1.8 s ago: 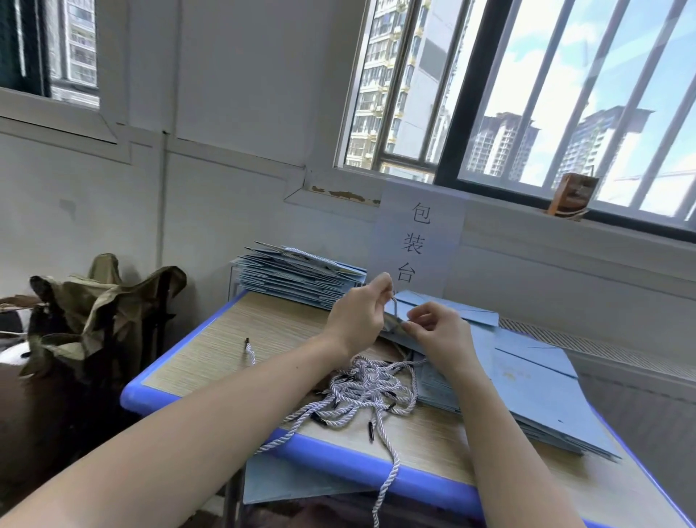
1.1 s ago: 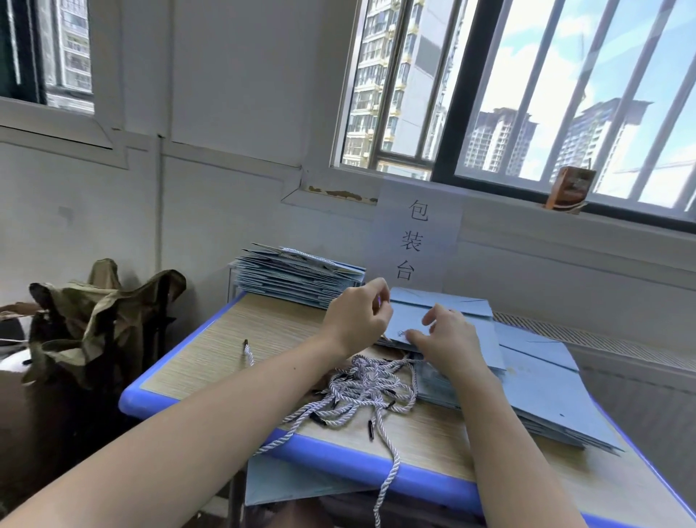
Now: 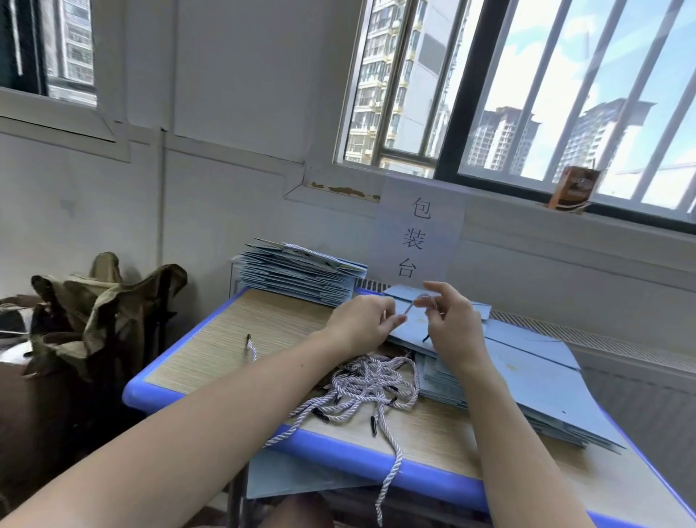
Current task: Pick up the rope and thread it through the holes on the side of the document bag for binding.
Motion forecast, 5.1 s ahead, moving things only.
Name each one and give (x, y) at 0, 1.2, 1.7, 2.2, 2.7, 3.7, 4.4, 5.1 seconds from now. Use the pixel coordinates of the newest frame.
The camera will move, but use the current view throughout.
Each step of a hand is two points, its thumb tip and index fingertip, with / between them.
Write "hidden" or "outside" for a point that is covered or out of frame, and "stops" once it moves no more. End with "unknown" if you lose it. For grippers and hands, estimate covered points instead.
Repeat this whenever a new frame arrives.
light blue paper bag: (435, 318) (427, 317) (419, 321) (404, 311) stops
twisted white rope handle: (414, 303) (413, 311) (421, 320) (428, 320) (422, 324) (411, 326) (414, 326) (417, 324)
left hand: (404, 313)/(390, 318) (404, 318)/(396, 318) (424, 353)/(404, 336) (401, 335)/(419, 331) (402, 334)/(417, 336) (406, 335)/(404, 334) stops
right hand: (432, 309)/(422, 284) (433, 337)/(427, 330) (448, 309)/(444, 319) (445, 310)/(433, 321) (426, 311)/(431, 318) (417, 328)/(418, 331) (423, 330)/(422, 334) (429, 325)/(426, 329)

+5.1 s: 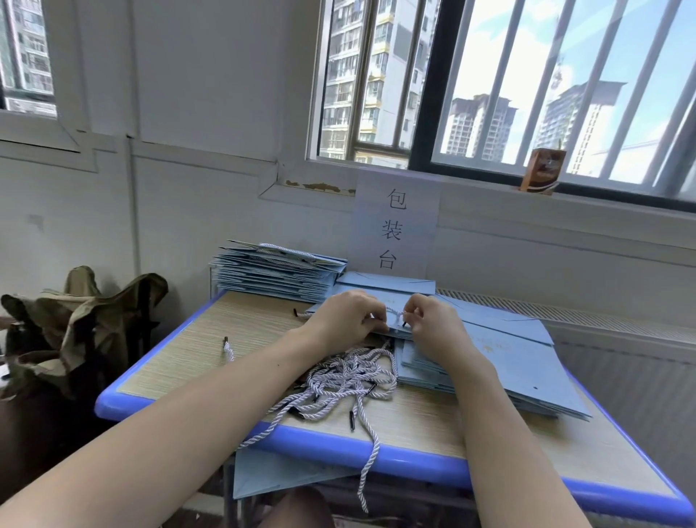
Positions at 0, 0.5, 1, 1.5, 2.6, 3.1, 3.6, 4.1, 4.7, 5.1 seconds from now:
left hand: (385, 321)/(383, 321) (384, 320)/(383, 322) (382, 302)/(379, 306) (383, 295)/(376, 296) (387, 305)/(381, 314) (393, 323)/(390, 314) (392, 321)/(409, 319) (393, 318)/(402, 320) (384, 315)/(390, 315) (381, 322)/(386, 320)
right hand: (406, 312)/(404, 317) (397, 319)/(396, 322) (396, 298)/(397, 312) (407, 291)/(402, 314) (403, 305)/(408, 323) (402, 304)/(414, 324) (397, 306)/(409, 328) (391, 303)/(411, 326) (390, 303)/(409, 325) (396, 304)/(404, 320)

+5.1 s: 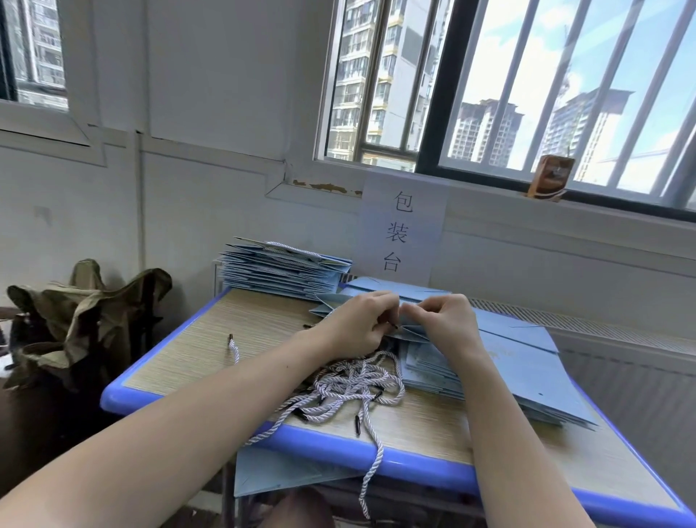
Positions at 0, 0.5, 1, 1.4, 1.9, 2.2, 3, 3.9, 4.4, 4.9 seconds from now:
light blue paper bag: (400, 299) (403, 302) (399, 305) (397, 305) (393, 302) (395, 302) (395, 299) (398, 255) (371, 258) (383, 260)
twisted white rope handle: (399, 308) (391, 299) (371, 320) (386, 329) (393, 318) (395, 325) hidden hidden (367, 344) (369, 346)
left hand: (386, 324)/(391, 323) (382, 288)/(381, 288) (383, 276)/(374, 280) (381, 311)/(377, 315) (391, 332)/(387, 322) (377, 329)/(385, 320) (350, 309)/(371, 304) (385, 291)/(384, 286) (400, 288)/(370, 261) (400, 272)/(393, 266)
right hand: (401, 307)/(409, 323) (396, 309)/(401, 321) (393, 310)/(397, 325) (378, 337)/(384, 331) (402, 321)/(400, 320) (388, 336)/(393, 322) (413, 321)/(408, 308) (383, 332)/(391, 330) (395, 312)/(402, 322) (408, 291)/(406, 299)

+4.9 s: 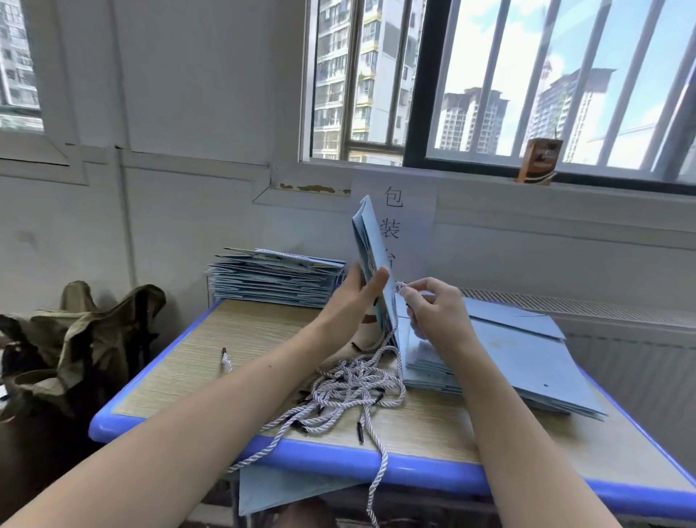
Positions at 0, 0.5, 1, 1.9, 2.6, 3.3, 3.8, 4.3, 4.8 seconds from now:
light blue paper bag: (375, 259) (362, 231) (461, 310) (476, 324) (474, 317) stops
twisted white rope handle: (368, 348) (378, 320) hidden hidden hidden hidden hidden hidden hidden
twisted white rope handle: (396, 332) (396, 318) (387, 342) (394, 346) (393, 335) (389, 325) (400, 334) (399, 320) (398, 321)
left hand: (393, 270)/(386, 264) (338, 257)/(345, 267) (382, 301)/(394, 306) (400, 315)/(383, 300) (390, 299)/(396, 290) (399, 284)/(401, 280) (402, 289)/(403, 287) (406, 281)/(406, 277) (404, 282)/(406, 283)
right hand: (403, 288)/(402, 297) (402, 281)/(401, 283) (403, 284)/(404, 290) (403, 302)/(404, 311) (398, 279)/(404, 290) (412, 274)/(409, 272) (422, 281)/(415, 280) (423, 272)/(420, 273) (417, 278)/(415, 275)

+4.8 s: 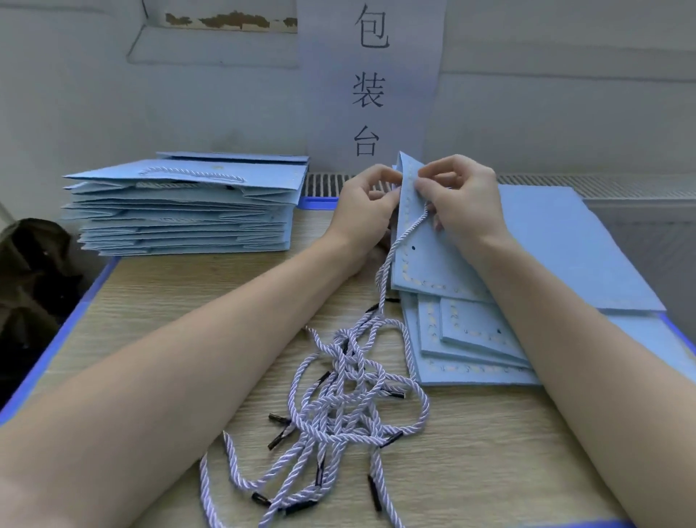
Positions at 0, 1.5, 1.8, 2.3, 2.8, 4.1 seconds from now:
light blue paper bag: (517, 240) (512, 243) (515, 237) (513, 236) (518, 239) (555, 224)
twisted white rope handle: (394, 248) (389, 246) (391, 247) (392, 245) (396, 247) (389, 177)
left hand: (402, 192)/(404, 193) (401, 194)/(403, 197) (405, 191)/(405, 187) (401, 193)/(401, 187) (409, 196)/(415, 188) (342, 167)/(356, 179)
right hand: (419, 181)/(418, 178) (418, 180)/(415, 187) (422, 176)/(423, 184) (412, 175)/(417, 187) (413, 178)/(418, 190) (435, 184)/(447, 175)

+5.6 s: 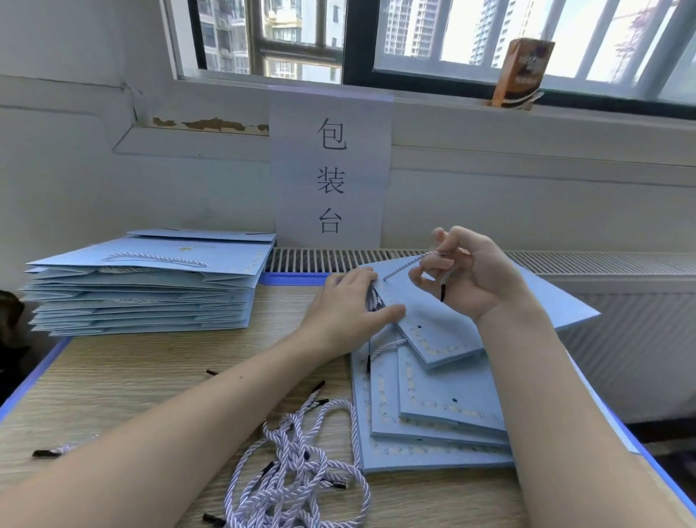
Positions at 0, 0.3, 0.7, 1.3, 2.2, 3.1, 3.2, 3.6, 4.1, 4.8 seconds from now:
light blue paper bag: (473, 305) (457, 299) (458, 294) (463, 293) (466, 290) (472, 295) (472, 294) (477, 297) (479, 294) (491, 301)
twisted white rope handle: (386, 347) (376, 337) (370, 329) (369, 336) (345, 325) (351, 325) (351, 325) (348, 323) (348, 323) (360, 314)
twisted white rope handle: (411, 262) (401, 272) (395, 269) (400, 287) (384, 285) (391, 280) (391, 282) (394, 282) (396, 273) (360, 280)
left hand: (402, 303)/(377, 270) (385, 292)/(367, 265) (382, 282)/(361, 288) (395, 301)/(373, 303) (354, 281)/(364, 277) (361, 286)/(365, 280) (360, 286)/(366, 280) (373, 296)/(385, 267) (379, 289)/(384, 254) (304, 260)/(325, 253)
right hand: (434, 250)/(439, 239) (408, 261)/(403, 261) (400, 262)/(415, 258) (402, 298)/(399, 285) (399, 283)/(378, 285) (377, 292)/(386, 292) (377, 293)/(387, 295) (375, 295)/(390, 290) (359, 284)/(391, 281) (386, 280)/(413, 270)

